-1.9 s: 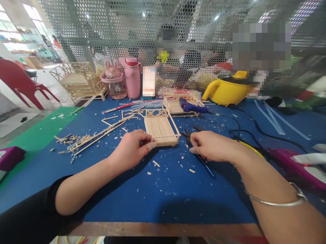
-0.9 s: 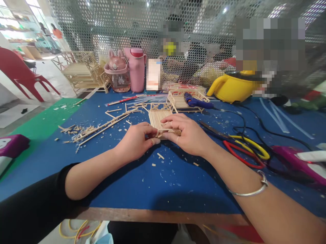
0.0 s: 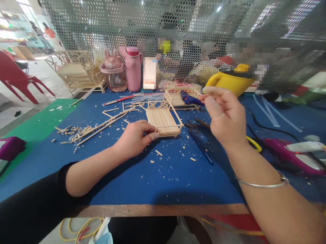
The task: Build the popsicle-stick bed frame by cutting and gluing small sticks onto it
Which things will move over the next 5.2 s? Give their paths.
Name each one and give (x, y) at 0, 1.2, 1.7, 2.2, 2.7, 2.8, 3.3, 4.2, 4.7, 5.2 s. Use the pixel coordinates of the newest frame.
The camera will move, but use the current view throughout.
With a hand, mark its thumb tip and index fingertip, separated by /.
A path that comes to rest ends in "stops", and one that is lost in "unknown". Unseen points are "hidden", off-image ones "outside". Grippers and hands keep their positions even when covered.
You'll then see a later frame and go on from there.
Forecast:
red and yellow handled scissors: (247, 141) (237, 140) (231, 137) (227, 151) (217, 179) (219, 179) (205, 174) (205, 179) (194, 173) (240, 194)
right hand: (207, 98)/(205, 90) (259, 152)/(242, 141) (240, 143)/(222, 127) unknown

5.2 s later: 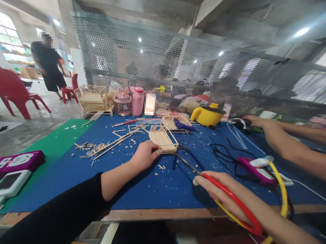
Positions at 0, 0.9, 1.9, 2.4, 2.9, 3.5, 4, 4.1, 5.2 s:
red and yellow handled scissors: (214, 186) (210, 159) stops
blue hot glue gun: (183, 126) (183, 126) (183, 126) (182, 125) (195, 114) (186, 145) (183, 146) (183, 146) (201, 124)
left hand: (159, 151)/(161, 153) (160, 151)/(160, 152) (163, 154)/(162, 155) (154, 142)/(156, 147) stops
right hand: (193, 176)/(203, 188) (169, 153)/(168, 155) (165, 152)/(163, 155) (189, 130)/(184, 124) (196, 116)/(194, 122) (186, 151)/(182, 148) (184, 151)/(180, 148) (184, 151)/(180, 148) (201, 131)/(199, 129)

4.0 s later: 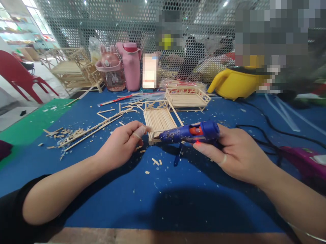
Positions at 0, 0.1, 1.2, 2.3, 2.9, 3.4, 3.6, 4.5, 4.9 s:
blue hot glue gun: (194, 133) (194, 133) (234, 92) (196, 100) stops
left hand: (148, 127)/(150, 131) (148, 127)/(150, 131) (145, 127)/(150, 131) (152, 149)/(159, 126) (152, 143)/(150, 126) (151, 142)/(150, 140) (148, 142)/(150, 137) (146, 142)/(150, 140) (149, 142)/(150, 141)
right hand: (195, 142)/(189, 135) (195, 142)/(189, 135) (232, 105)/(227, 101) (165, 147)/(163, 146) (173, 136)/(171, 140) (165, 136)/(161, 138) (164, 137)/(158, 137) stops

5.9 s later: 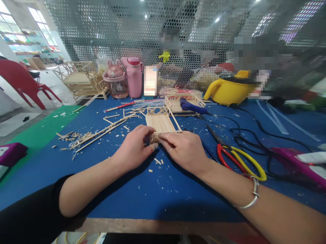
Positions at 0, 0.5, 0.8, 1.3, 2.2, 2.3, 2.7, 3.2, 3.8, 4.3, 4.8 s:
left hand: (154, 144)/(156, 135) (153, 141)/(152, 138) (155, 142)/(155, 134) (154, 140)/(154, 117) (154, 141)/(153, 119) (154, 141)/(153, 119) (147, 145)/(149, 131) (143, 135)/(148, 137) (148, 143)/(150, 139) (147, 144)/(150, 138) (129, 118)/(132, 117)
right hand: (161, 139)/(157, 138) (162, 139)/(158, 139) (164, 140)/(158, 138) (165, 140)/(158, 137) (163, 140)/(152, 117) (162, 137)/(153, 116) (162, 134)/(154, 117) (159, 134)/(148, 116) (160, 135)/(147, 118) (167, 131)/(162, 106) (182, 117)/(178, 113)

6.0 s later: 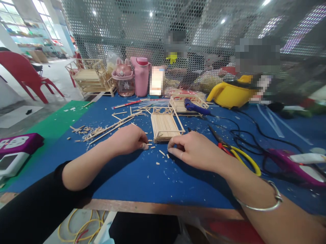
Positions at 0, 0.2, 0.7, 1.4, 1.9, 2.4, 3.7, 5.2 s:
left hand: (146, 146)/(148, 145) (147, 145)/(148, 148) (161, 151)/(158, 157) (145, 142)/(151, 137) (142, 133)/(145, 130) (154, 142)/(157, 132) (159, 141)/(163, 136) (165, 135)/(167, 133)
right hand: (170, 150)/(171, 152) (168, 151)/(168, 152) (164, 151)/(164, 152) (171, 153)/(167, 152) (160, 150)/(160, 153) (170, 138)/(167, 137) (168, 138)/(165, 136) (173, 139)/(167, 135)

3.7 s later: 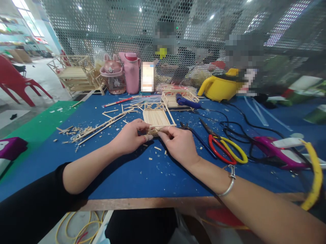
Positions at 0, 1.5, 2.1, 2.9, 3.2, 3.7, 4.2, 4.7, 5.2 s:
wooden stick bed frame, fully railed: (177, 100) (177, 100) (177, 100) (177, 100) (178, 95) (179, 95) (181, 96) (182, 107) hidden
blue hot glue gun: (187, 102) (187, 102) (187, 102) (183, 100) (195, 88) (222, 84) (199, 83) (216, 93) hidden
left hand: (151, 136)/(155, 131) (156, 130)/(158, 128) (157, 133)/(158, 128) (148, 137)/(151, 125) (148, 137)/(151, 129) stops
right hand: (160, 132)/(157, 131) (164, 133)/(159, 129) (202, 108)/(199, 101) (184, 107)/(184, 99) (191, 97)/(192, 98) (209, 93)/(209, 93) (189, 94)/(192, 92) (200, 112)/(199, 106) unknown

